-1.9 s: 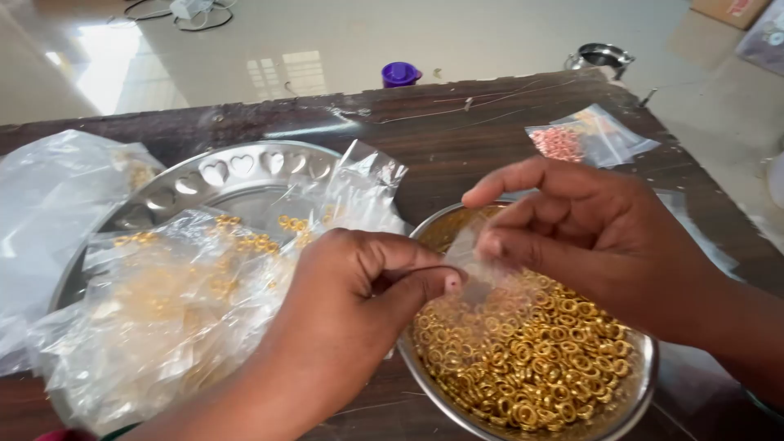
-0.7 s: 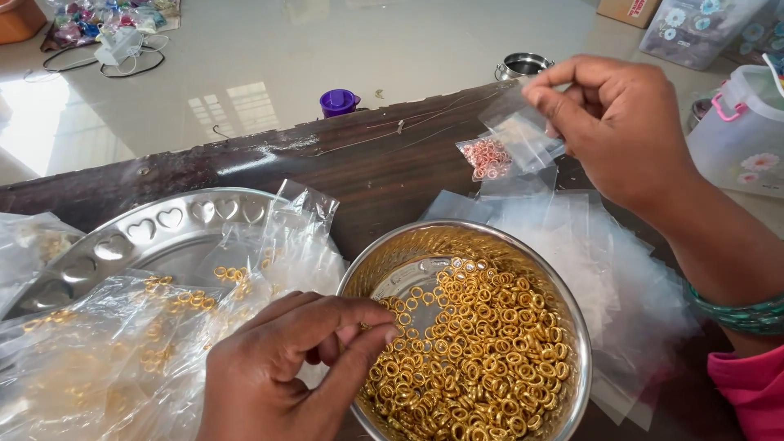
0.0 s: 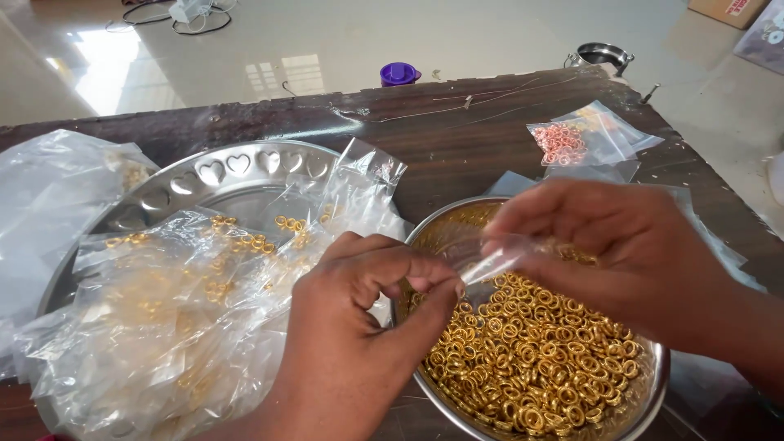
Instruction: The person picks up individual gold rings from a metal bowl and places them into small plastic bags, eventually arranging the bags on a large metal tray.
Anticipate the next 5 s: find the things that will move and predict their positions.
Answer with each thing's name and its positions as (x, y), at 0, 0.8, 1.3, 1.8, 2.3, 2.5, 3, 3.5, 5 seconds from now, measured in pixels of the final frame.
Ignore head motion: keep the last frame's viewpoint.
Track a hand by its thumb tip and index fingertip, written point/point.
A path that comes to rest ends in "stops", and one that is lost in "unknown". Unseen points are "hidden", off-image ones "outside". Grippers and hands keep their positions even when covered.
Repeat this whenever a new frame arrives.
small clear plastic bag: (488, 260) (473, 269) (464, 262) (468, 281) (471, 285) (472, 286) (470, 284) (448, 266) (454, 272)
pinch of gold rings: hidden (485, 328) (509, 257) (542, 236) (518, 251) (510, 255) (498, 257) (439, 290) (459, 293)
left hand: (446, 292)/(447, 279) (444, 279)/(441, 270) (435, 281)/(434, 272) (446, 291)/(449, 273) (451, 302)/(451, 280) (450, 301)/(450, 278) (449, 296)/(450, 277) (424, 264)/(432, 247) (436, 275)/(441, 246)
right hand: (517, 272)/(498, 241) (485, 348)/(469, 304) (526, 250)/(510, 244) (558, 241)/(523, 233) (545, 256)/(506, 242) (530, 271)/(497, 244) (528, 267)/(498, 240) (517, 275)/(504, 246) (510, 265)/(496, 250)

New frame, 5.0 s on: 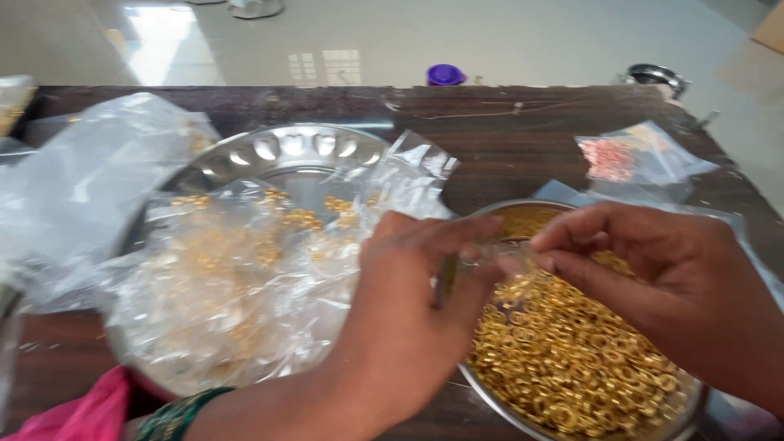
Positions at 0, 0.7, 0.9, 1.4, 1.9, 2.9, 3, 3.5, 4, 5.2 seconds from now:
small clear plastic bag: (508, 267) (344, 228) (344, 212) stops
small clear plastic bag: hidden hidden hidden hidden (649, 213) (540, 277) (541, 273) (535, 255) (577, 285) (528, 272)
pinch of gold rings: (512, 288) (343, 215) (342, 203) stops
left hand: (498, 266)/(504, 239) (315, 214)/(327, 209) (339, 234)/(342, 214) (437, 338)/(454, 265) (550, 371)/(560, 350) (505, 284)/(507, 274) (509, 291)/(504, 281) (505, 271)/(496, 266) (555, 335)/(504, 161) (499, 279)/(497, 265)
right hand: (561, 268)/(547, 253) (546, 286)/(534, 265) (552, 288)/(540, 265) (673, 166)/(671, 158) (606, 208)/(616, 182) (572, 289)/(552, 182) (573, 279)/(557, 170) (560, 293)/(543, 188) (601, 216)/(552, 188) (529, 321)/(523, 287)

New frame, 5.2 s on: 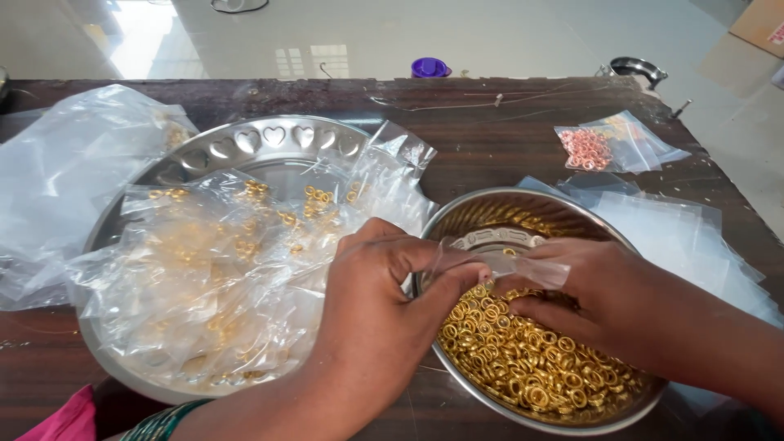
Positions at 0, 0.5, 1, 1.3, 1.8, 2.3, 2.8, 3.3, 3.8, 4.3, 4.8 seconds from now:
small clear plastic bag: (502, 267) (483, 265) (479, 258) (471, 253) (474, 256) (470, 258) (474, 241) (480, 259) (472, 266) (477, 261) (481, 269)
pinch of gold rings: (508, 296) (574, 228) (533, 229) (526, 247) (522, 254) (520, 243) (487, 254) (489, 281) (490, 291) stops
left hand: (473, 276)/(471, 261) (472, 277)/(463, 275) (478, 288)/(477, 287) (475, 286)/(466, 276) (477, 289)/(466, 274) (476, 289)/(461, 277) (456, 255)/(451, 246) (458, 256)/(446, 246) (455, 262)/(446, 256) (456, 262)/(446, 255) (461, 263)/(453, 256)
right hand: (508, 316)/(503, 282) (593, 226)/(569, 210) (565, 238)/(539, 221) (564, 258)/(536, 235) (552, 255)/(526, 230) (554, 255)/(529, 224) (586, 195)/(565, 177) (513, 268)/(498, 261) (516, 271)/(503, 273) (534, 235)/(505, 239) (509, 290)/(498, 283)

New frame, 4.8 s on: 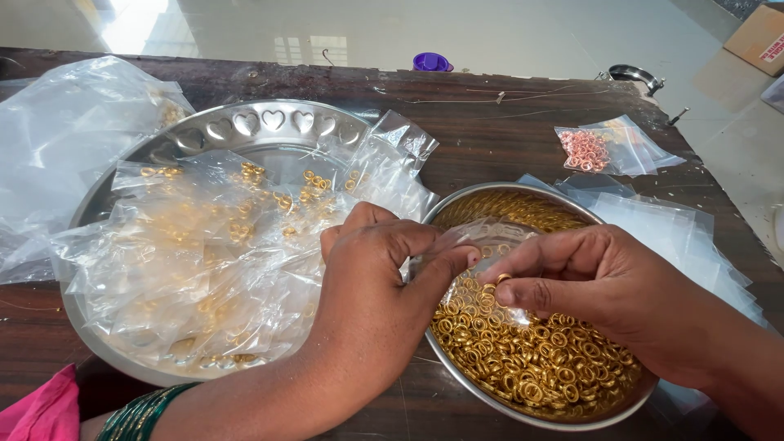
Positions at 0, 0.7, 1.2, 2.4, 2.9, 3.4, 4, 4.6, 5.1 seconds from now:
small clear plastic bag: (484, 267) (489, 254) (487, 258) (507, 298) (457, 332) (240, 190) (255, 196) (274, 203) (274, 203)
pinch of gold rings: (495, 287) (506, 266) (499, 275) (532, 326) (447, 367) (244, 194) (257, 193) (274, 193) (274, 193)
left hand: (466, 260)/(457, 253) (466, 263)/(470, 251) (470, 264)/(476, 252) (477, 288)/(479, 274) (419, 320)/(429, 306) (218, 166)/(233, 164) (234, 229)/(276, 228) (243, 250)/(258, 210) (461, 319)/(464, 274)
right hand: (511, 290)/(499, 282) (521, 276)/(512, 282) (524, 257)/(502, 246) (530, 248)/(504, 246) (562, 224)/(548, 219) (586, 244)/(578, 243) (609, 232)/(588, 223) (663, 189)/(652, 178) (555, 203)/(558, 200)

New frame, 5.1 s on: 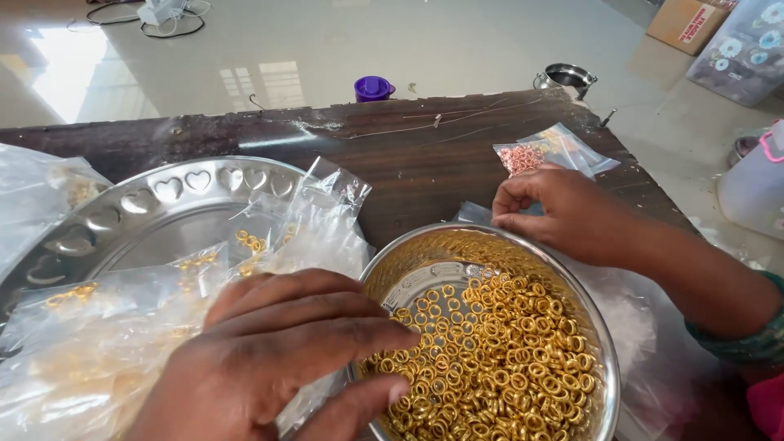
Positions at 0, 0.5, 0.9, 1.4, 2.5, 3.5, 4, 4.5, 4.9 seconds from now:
small clear plastic bag: (521, 227) (448, 346) (431, 370) (444, 352) (444, 327) (433, 329) (432, 339) (432, 335) (418, 327)
pinch of gold rings: hidden hidden hidden hidden hidden (491, 292) (459, 324) (461, 310) (472, 294)
left hand: (400, 393)/(400, 337) (423, 360)/(420, 328) (428, 369)/(409, 369) (407, 364)/(400, 361) (398, 348)/(387, 359) (424, 367)/(380, 378) (432, 384)/(394, 383) (436, 383)/(407, 375) (404, 351)/(404, 343)
right hand: (502, 224)/(506, 220) (489, 315)/(454, 278) (473, 374)/(455, 333) (476, 367)/(448, 314) (466, 371)/(426, 316) (534, 311)/(513, 285) (503, 332)/(465, 311) (493, 319)/(465, 287) (506, 288)/(491, 273)

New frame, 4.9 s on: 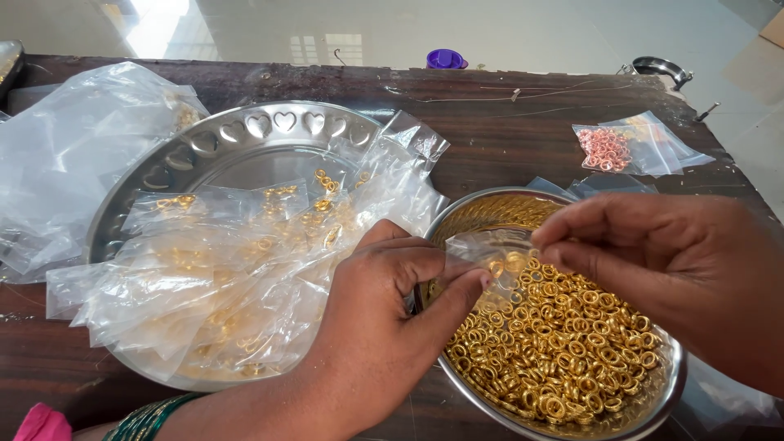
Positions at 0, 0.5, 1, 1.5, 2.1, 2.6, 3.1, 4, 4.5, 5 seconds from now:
small clear plastic bag: (490, 267) (491, 269) (498, 273) (493, 264) (487, 258) (493, 263) (496, 281) (502, 290) (500, 294) (492, 298)
pinch of gold rings: (537, 255) (570, 224) (547, 248) (502, 277) (498, 268) (510, 268) (496, 287) (505, 296) (497, 309) (486, 317)
left hand: (476, 285)/(474, 281) (479, 298)/(447, 305) (485, 304)/(461, 302) (480, 290)/(465, 287) (473, 274)/(457, 290) (477, 286)/(464, 299) (474, 293)/(460, 302) (481, 304)/(473, 304) (483, 305)/(478, 302) (470, 283)/(475, 274)
right hand: (573, 251)/(558, 237) (600, 227)/(565, 211) (571, 262)/(540, 225) (593, 236)/(565, 194) (561, 250)/(538, 232) (525, 289)/(515, 277) (522, 286)/(519, 292) (525, 286)/(511, 281) (537, 257)/(506, 255) (544, 270)/(526, 256)

